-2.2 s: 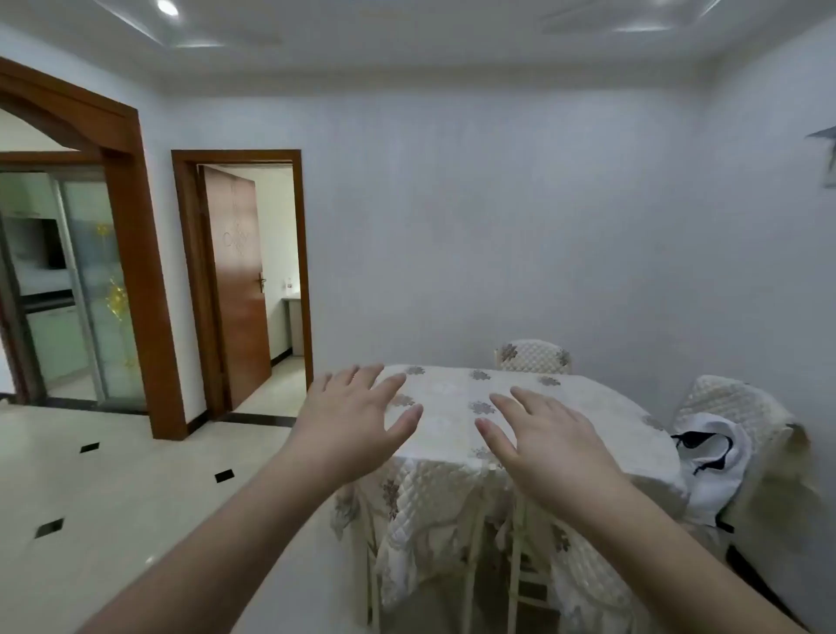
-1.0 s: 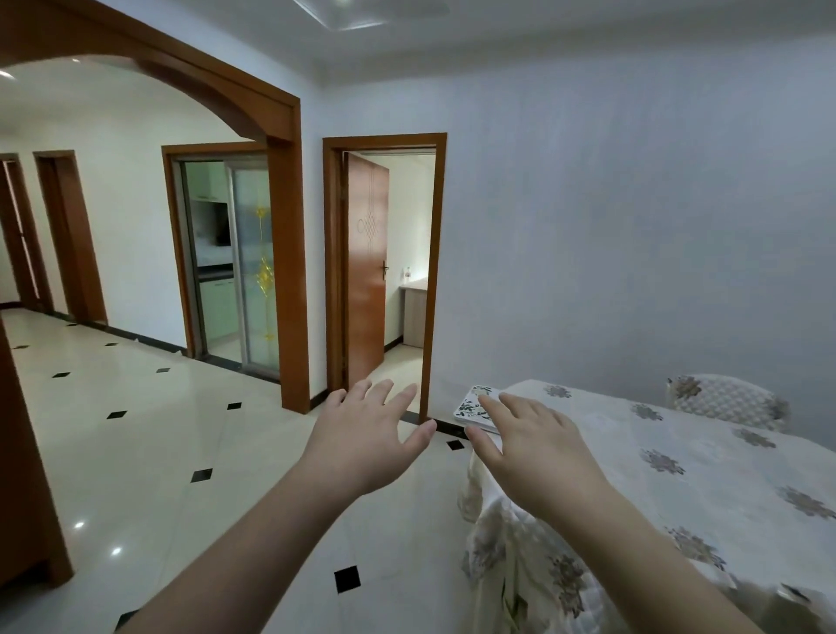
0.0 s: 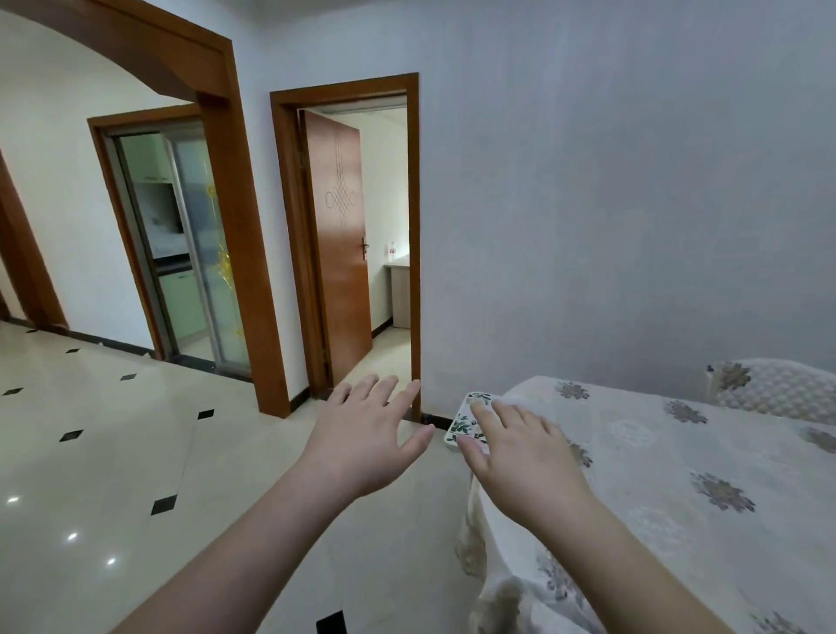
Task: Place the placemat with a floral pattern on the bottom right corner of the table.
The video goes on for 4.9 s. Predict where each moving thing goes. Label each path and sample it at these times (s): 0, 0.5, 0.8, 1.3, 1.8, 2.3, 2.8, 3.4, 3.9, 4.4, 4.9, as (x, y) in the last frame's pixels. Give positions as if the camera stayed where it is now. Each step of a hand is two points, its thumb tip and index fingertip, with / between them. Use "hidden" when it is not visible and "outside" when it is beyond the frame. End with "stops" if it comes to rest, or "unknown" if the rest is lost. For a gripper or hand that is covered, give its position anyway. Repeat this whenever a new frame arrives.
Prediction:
left hand: (437, 418)/(422, 369) (364, 377)/(361, 342) (351, 369)/(349, 340) (404, 352)/(408, 334) (436, 339)/(442, 327) (429, 324)/(438, 314) (452, 328)/(468, 326) (499, 366)/(517, 363) (503, 381)/(522, 382) (493, 402)/(510, 410) (497, 410)/(511, 420)
right hand: (460, 426)/(469, 397) (390, 380)/(403, 357) (372, 366)/(391, 349) (420, 377)/(435, 379) (449, 341)/(460, 348) (439, 336)/(454, 335) (465, 344)/(483, 346) (504, 374)/(522, 381) (500, 394)/(519, 399) (487, 408)/(500, 423) (491, 427)/(507, 440)

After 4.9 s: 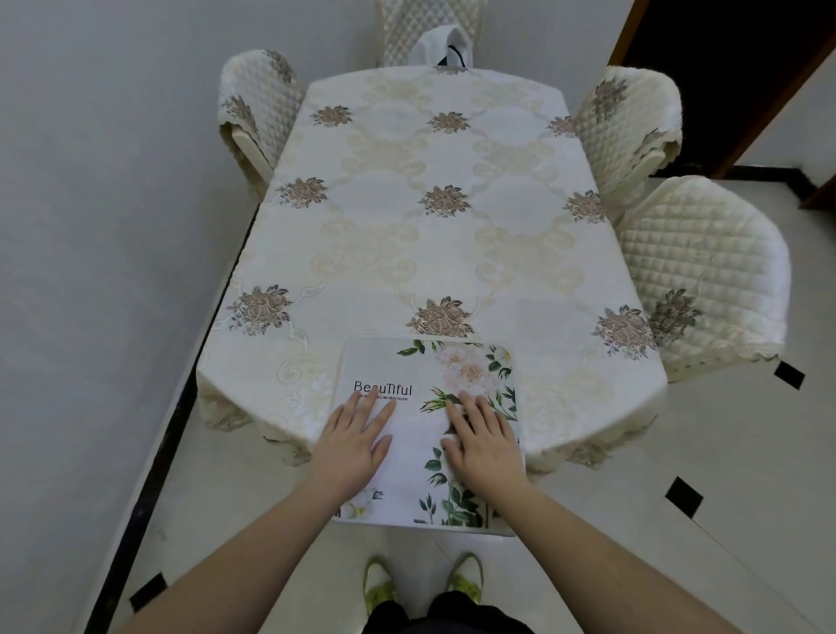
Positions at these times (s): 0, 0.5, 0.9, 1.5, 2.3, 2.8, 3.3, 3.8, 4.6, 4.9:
white floral placemat with 'Beautiful' text: (425, 431) (425, 431) (423, 431) (424, 432) (423, 409) (508, 433) (705, 563) outside outside outside
left hand: (386, 432)/(385, 408) (370, 426)/(364, 389) (358, 417)/(347, 381) (344, 413)/(336, 387) (330, 402)/(314, 343) (408, 405)/(407, 338) (583, 490)/(592, 413) (766, 562)/(791, 485) outside outside
right hand: (446, 439)/(452, 408) (481, 428)/(500, 396) (491, 428)/(515, 398) (504, 425)/(522, 396) (508, 415)/(537, 370) (618, 473)/(665, 426) outside outside outside outside

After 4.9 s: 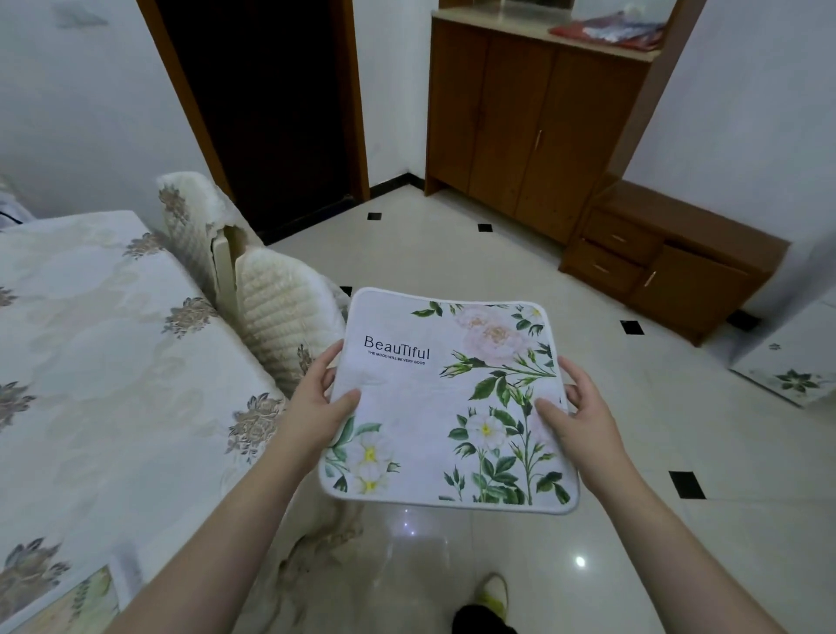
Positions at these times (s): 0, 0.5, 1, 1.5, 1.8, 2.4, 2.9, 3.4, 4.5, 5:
white floral placemat with 'Beautiful' text: (449, 399) (472, 317) (421, 285) (342, 259) (304, 263) (225, 279) (198, 351) (190, 397) (187, 419) (192, 425)
left hand: (359, 396)/(348, 344) (418, 302)/(391, 273) (368, 277)/(344, 250) (285, 266)/(252, 247) (243, 284)/(207, 265) (188, 330)/(135, 328) (172, 424)/(139, 445) (183, 474)/(172, 490) (207, 478)/(193, 501) (210, 478)/(193, 501)
right hand: (539, 400)/(556, 357) (545, 301)/(553, 268) (483, 261)/(484, 234) (390, 221)/(387, 196) (345, 220)/(337, 196) (243, 232)/(216, 213) (185, 296)/(148, 284) (169, 341)/(147, 342) (158, 364)/(151, 372) (165, 371)/(154, 377)

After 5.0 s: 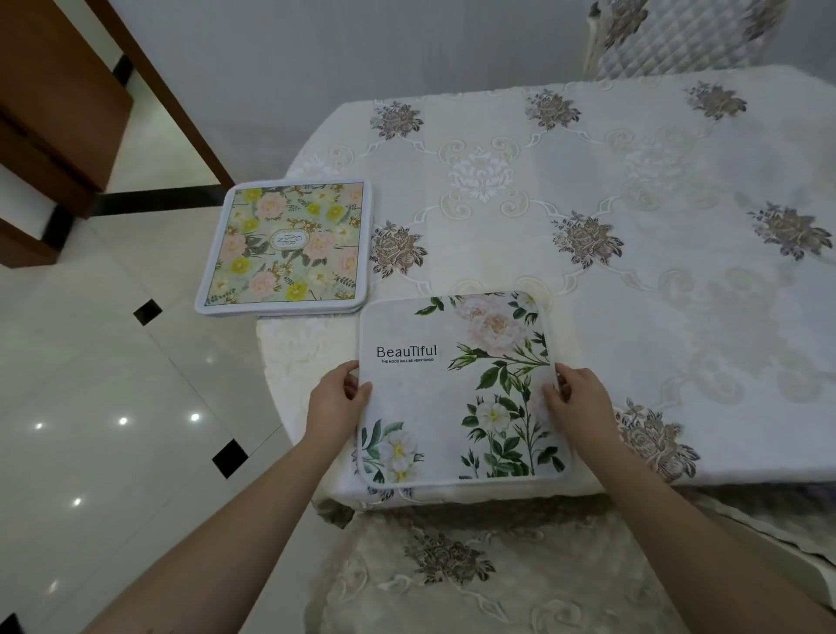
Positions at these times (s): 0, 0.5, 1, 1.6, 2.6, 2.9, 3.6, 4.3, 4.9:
left hand: (367, 384)/(361, 364) (414, 338)/(410, 313) (436, 330)/(432, 304) (426, 337)/(416, 303) (438, 370)/(429, 337) (434, 393)/(426, 361) (425, 432)/(411, 384) (391, 466)/(378, 414) (372, 513)/(366, 451)
right hand: (546, 384)/(553, 372) (487, 341)/(487, 314) (445, 327)/(448, 302) (471, 328)/(488, 293) (444, 364)/(454, 335) (446, 385)/(455, 353) (479, 420)/(486, 381) (501, 444)/(511, 398) (483, 490)/(498, 454)

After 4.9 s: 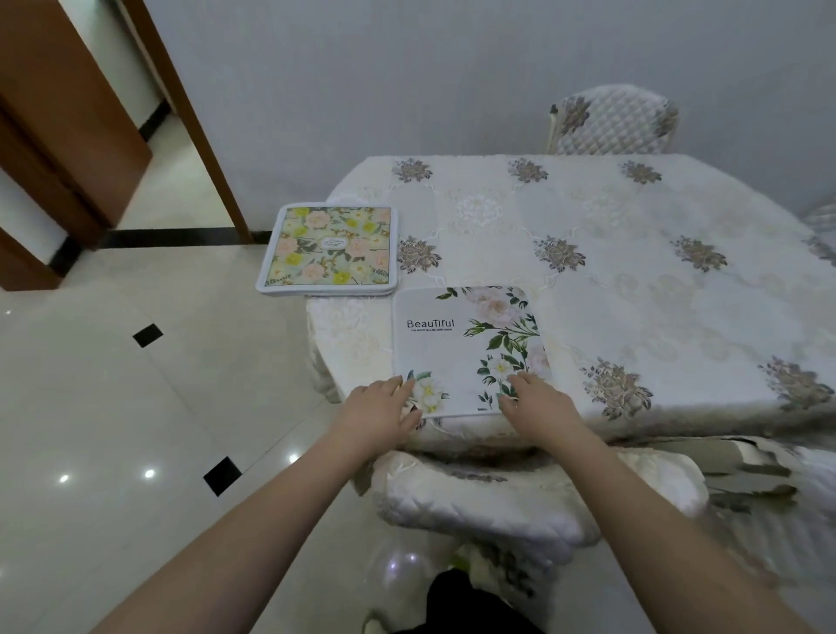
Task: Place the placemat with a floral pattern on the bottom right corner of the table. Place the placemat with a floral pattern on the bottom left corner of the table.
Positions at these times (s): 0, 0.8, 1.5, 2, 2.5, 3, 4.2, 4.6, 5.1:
left hand: (421, 408)/(410, 375) (396, 489)/(377, 432) (320, 593)/(295, 520) (60, 626)/(54, 552) outside (45, 419)/(53, 384) (32, 227)/(50, 206) (106, 200)/(119, 183) (194, 166)/(203, 147)
right hand: (502, 392)/(509, 376) (471, 509)/(489, 455) (396, 586)/(409, 517) (120, 593)/(160, 515) outside/(36, 490) (97, 410)/(131, 370) (99, 240)/(130, 227) (139, 211)/(168, 204) (213, 173)/(235, 171)

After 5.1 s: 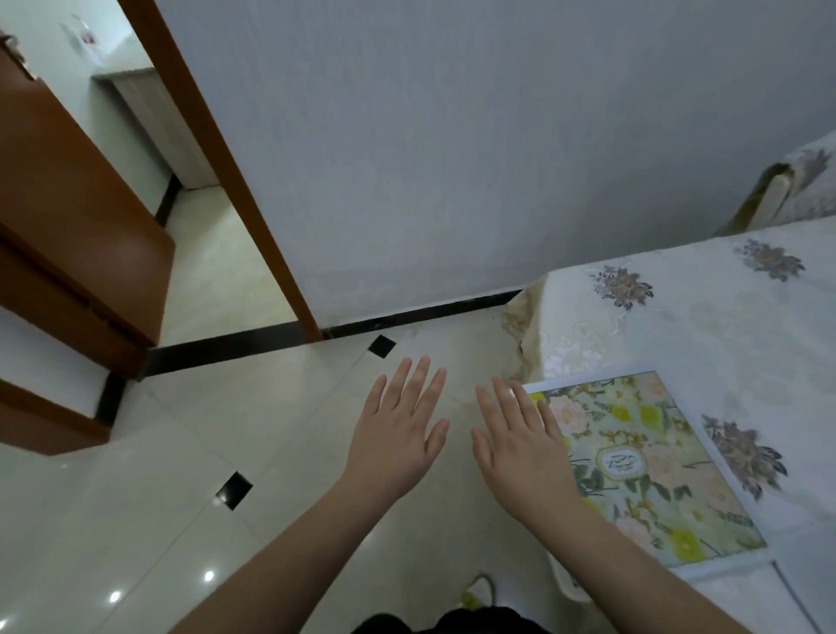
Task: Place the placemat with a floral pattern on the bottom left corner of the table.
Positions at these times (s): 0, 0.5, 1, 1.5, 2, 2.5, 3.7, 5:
green placemat with pink and yellow flowers: (624, 468) (624, 468) (624, 468) (624, 468) (624, 468) (624, 468) (624, 468) (634, 447)
left hand: (444, 418)/(434, 371) (488, 372)/(492, 341) (527, 350)/(548, 336) (591, 401)/(616, 383) (618, 446)/(628, 437) (605, 448)/(635, 442) (596, 413)/(612, 403) (592, 374)/(612, 359)
right hand: (481, 429)/(488, 398) (514, 400)/(530, 381) (533, 386)/(563, 377) (598, 450)/(629, 446) (609, 472)/(630, 474) (608, 464)/(636, 467) (638, 508)/(677, 527) (704, 529)/(740, 523)

